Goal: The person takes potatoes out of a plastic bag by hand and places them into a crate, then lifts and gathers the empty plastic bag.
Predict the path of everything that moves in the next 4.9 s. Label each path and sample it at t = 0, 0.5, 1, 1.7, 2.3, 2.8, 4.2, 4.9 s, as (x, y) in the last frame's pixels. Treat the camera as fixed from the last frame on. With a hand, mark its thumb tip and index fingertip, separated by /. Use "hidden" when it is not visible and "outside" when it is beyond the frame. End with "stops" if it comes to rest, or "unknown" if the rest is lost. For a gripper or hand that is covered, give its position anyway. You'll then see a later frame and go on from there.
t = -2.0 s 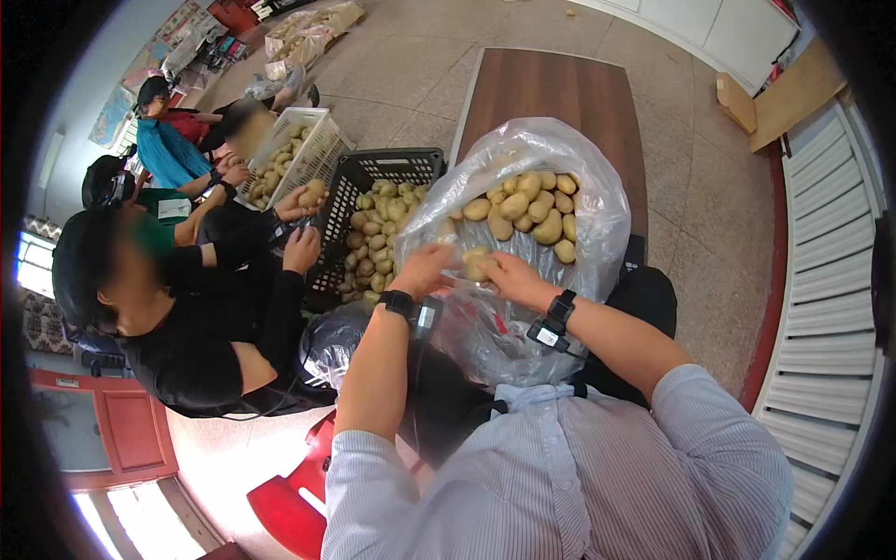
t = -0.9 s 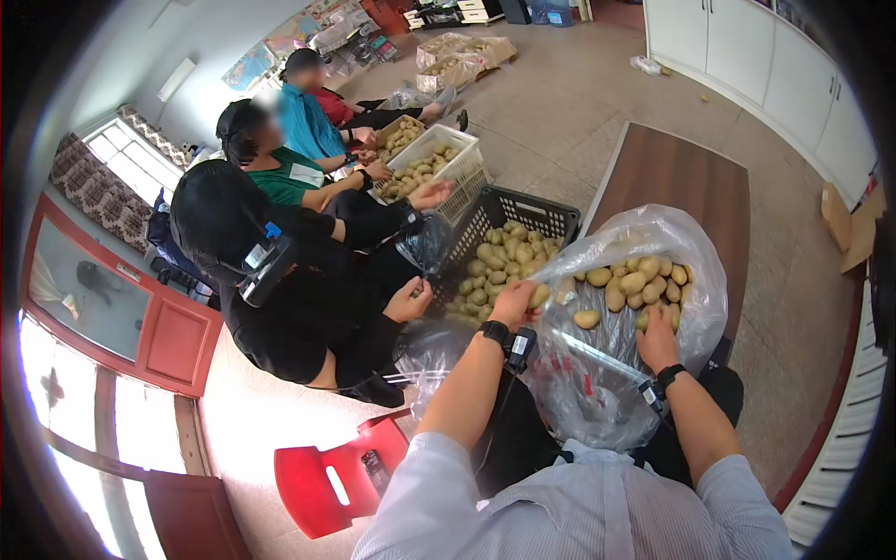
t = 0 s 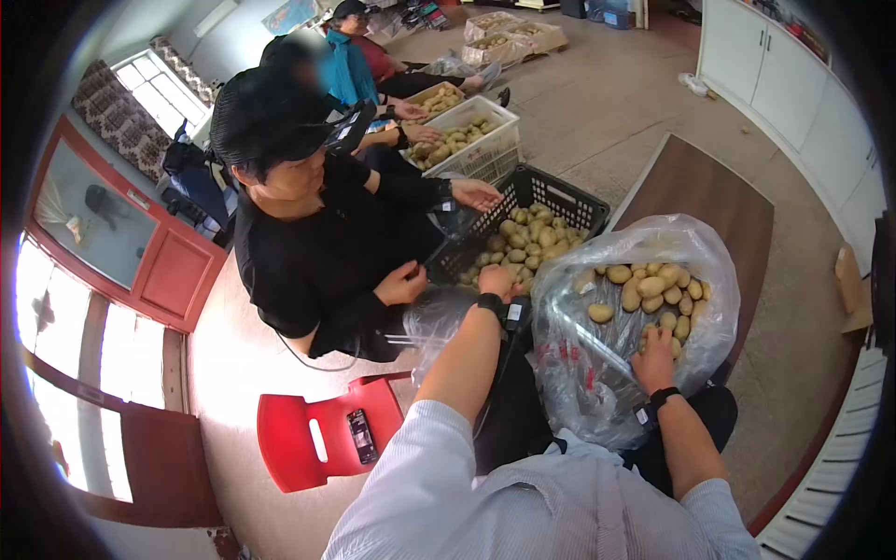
yellow potato: (648, 337) (647, 334) (616, 325) (593, 279) (523, 259) hidden hidden hidden
yellow potato: hidden hidden (677, 346) hidden hidden (660, 343) (619, 318) (567, 277)
left hand: (518, 264)/(517, 273) (539, 261)/(539, 261) (617, 328)/(613, 305) (607, 284)/(597, 284) (538, 261)/(526, 277) (528, 268)/(518, 286) (611, 304)/(610, 311) (557, 260)/(560, 265)
right hand: (642, 355)/(648, 336) (645, 343)/(654, 327) (630, 320)/(623, 323) (653, 343)/(662, 329) (667, 351)/(671, 336) (652, 353)/(661, 336) (632, 323)/(632, 319) (698, 323)/(713, 311)

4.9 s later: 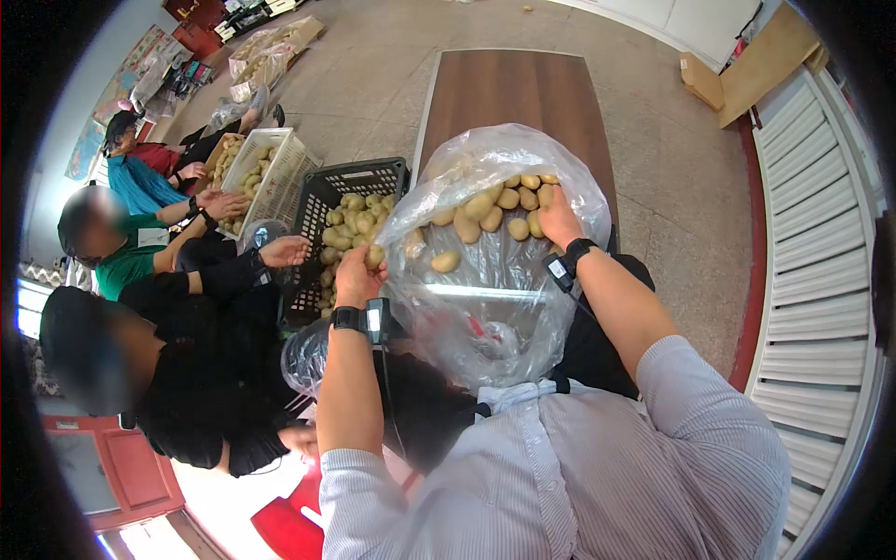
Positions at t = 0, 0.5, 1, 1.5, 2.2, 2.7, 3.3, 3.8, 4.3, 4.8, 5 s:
yellow potato: (375, 256) (351, 275) hidden hidden hidden hidden hidden hidden hidden hidden hidden
large yellow potato: (546, 197) (540, 209) (536, 223) (507, 231) (444, 268) (398, 253) (347, 275) hidden hidden hidden hidden
long yellow potato: hidden hidden hidden hidden hidden hidden (517, 237) (509, 253) (500, 248) (444, 277) (449, 268)
left hand: (364, 244)/(372, 246) (339, 263)/(351, 266) (348, 283)/(348, 281) (360, 260)/(360, 256) (431, 249)/(435, 255) (392, 241)/(396, 239) (331, 262)/(345, 266) (330, 275)/(339, 276) (372, 250)/(375, 251) (442, 254)/(450, 260) (445, 257)/(449, 263)
right hand: (545, 207)/(557, 186) (531, 224)/(544, 194) (527, 226)/(545, 209) (516, 212)/(505, 224) (443, 263)/(442, 250) (475, 265)/(475, 241) (521, 258)/(518, 234) (517, 264)/(511, 245) (499, 258)/(504, 241) (449, 266)/(449, 263) (463, 261)/(461, 252)

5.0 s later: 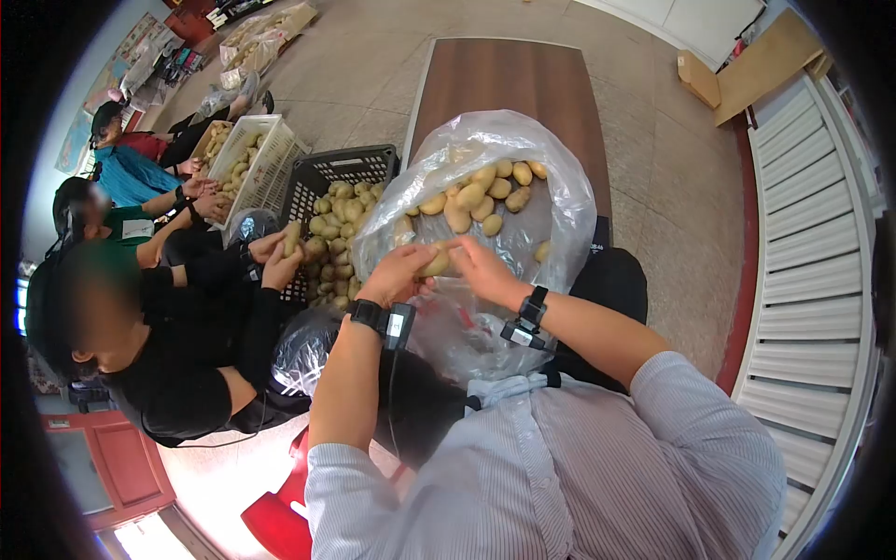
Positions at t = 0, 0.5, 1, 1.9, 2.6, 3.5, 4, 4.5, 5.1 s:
long yellow potato: (437, 260) (396, 248) (348, 253) hidden hidden hidden hidden hidden hidden
small yellow potato: (542, 251) hidden hidden (503, 270) (409, 260) (339, 265) hidden hidden hidden
oval yellow potato: (491, 224) (491, 224) (491, 224) (491, 224) (491, 224) (491, 224) (461, 248) (433, 257) (372, 272)
left hand: (433, 249)/(437, 255) (389, 235)/(397, 237) (347, 248)/(350, 240) (320, 271)/(326, 267) (404, 241)/(411, 247) (330, 255)/(338, 252) (333, 263)/(333, 270) (344, 250)/(351, 251) (373, 258)/(378, 259)
right hand: (451, 254)/(449, 245) (517, 250)/(522, 231) (525, 258)/(526, 241) (495, 254)/(499, 248) (416, 258)/(411, 256) (485, 231)/(477, 220) (488, 250)/(480, 234) (451, 264)/(457, 254) (417, 279)/(411, 275)

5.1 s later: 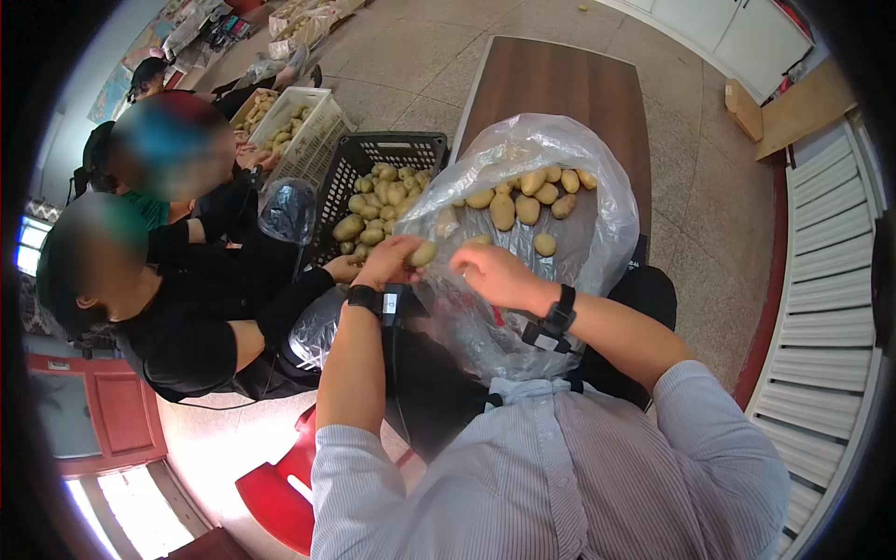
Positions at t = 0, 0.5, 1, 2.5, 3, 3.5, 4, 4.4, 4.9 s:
oval yellow potato: (421, 253) (387, 246) hidden hidden hidden hidden hidden hidden hidden
oval yellow potato: (528, 209) (528, 209) (528, 209) (516, 234) (455, 253) (431, 242) (382, 251) hidden hidden
small round potato: (545, 244) (545, 244) (545, 244) (545, 244) (545, 244) (545, 244) (536, 247) (529, 249) (521, 252)
left hand: (418, 240)/(422, 243) (371, 236)/(380, 239) (368, 242)/(374, 244) (392, 231)/(395, 233) (440, 230)/(445, 237) (426, 224)/(432, 229) (367, 237)/(379, 241) (357, 242)/(367, 243) (367, 237)/(373, 237)
right hand: (465, 266)/(459, 262) outside (569, 516)/(520, 529) (522, 251)/(513, 235) (459, 245)/(451, 239) (510, 256)/(502, 235) (542, 261)/(534, 246) (533, 261)/(527, 241) (519, 260)/(519, 243)

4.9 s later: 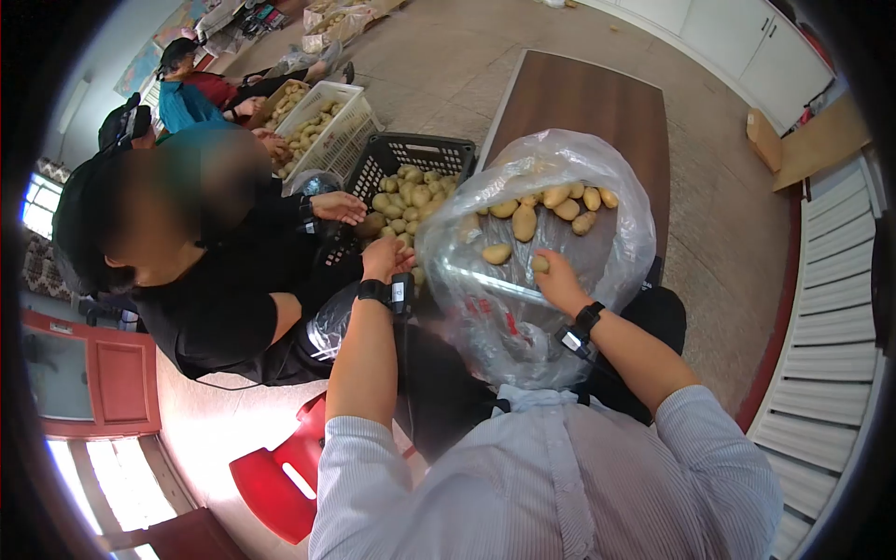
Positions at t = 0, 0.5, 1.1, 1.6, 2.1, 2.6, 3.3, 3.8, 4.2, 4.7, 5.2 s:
small round potato: (540, 263) (453, 247) (398, 245) hidden hidden hidden hidden hidden hidden hidden hidden
oval yellow potato: (496, 253) (496, 253) (522, 264) (544, 272) (524, 320) (495, 273) hidden hidden hidden hidden hidden
left hand: (392, 235)/(398, 235) (452, 230)/(460, 238) (390, 237)/(396, 235) (445, 227)/(445, 226) (527, 309)/(538, 313) (487, 267)/(497, 269) (398, 247)/(403, 245) (497, 286)/(495, 279) (522, 293)/(521, 300) stops
right hand: (538, 270)/(539, 254) (457, 246)/(457, 244) (510, 274)/(498, 261) (539, 279)/(545, 271) (545, 334)/(541, 321) (553, 329)/(558, 322) (517, 312)/(524, 325) (527, 294)/(524, 305) (541, 293)/(536, 309) (540, 298)/(534, 310) (540, 286)/(538, 302)

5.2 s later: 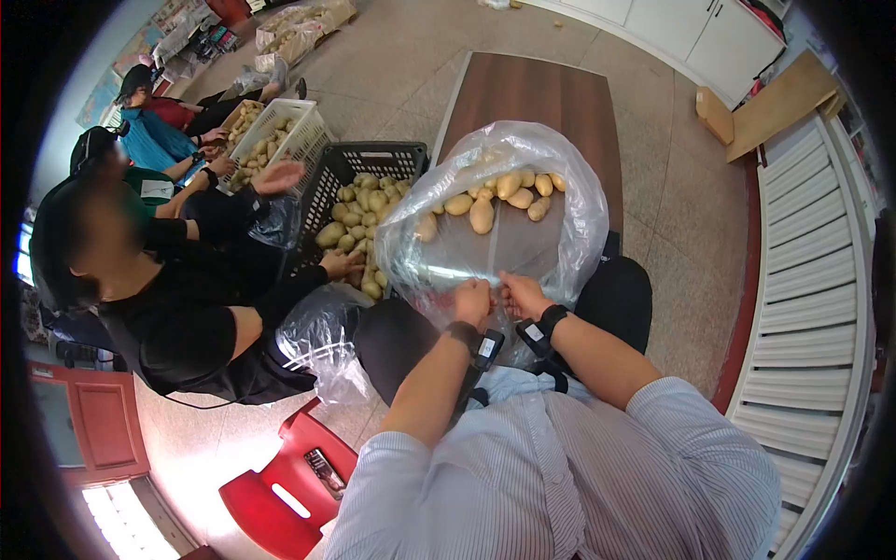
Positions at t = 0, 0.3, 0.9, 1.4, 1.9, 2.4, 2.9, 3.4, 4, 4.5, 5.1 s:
yellow potato: hidden hidden hidden (508, 204) (508, 204) (503, 203) (513, 215) (455, 244) (375, 240) (355, 249) (360, 240)
left hand: (486, 282)/(487, 287) (484, 288)/(486, 292) (491, 306)/(487, 311) (419, 207)/(423, 209) (417, 201)/(414, 190) (419, 214)/(417, 211) (438, 237)/(437, 236) (445, 231)/(454, 235) (360, 226)/(372, 228) (361, 239)/(359, 239) (364, 242)/(359, 244)
right hand: (501, 273)/(501, 289) (495, 291)/(501, 304) (497, 301)/(506, 311) (498, 172)/(502, 173) (516, 140)/(519, 144) (499, 210)/(503, 190) (511, 234)/(501, 216) (441, 260)/(440, 222) (520, 250)/(516, 223) (533, 246)/(527, 222) (528, 248)/(522, 220)

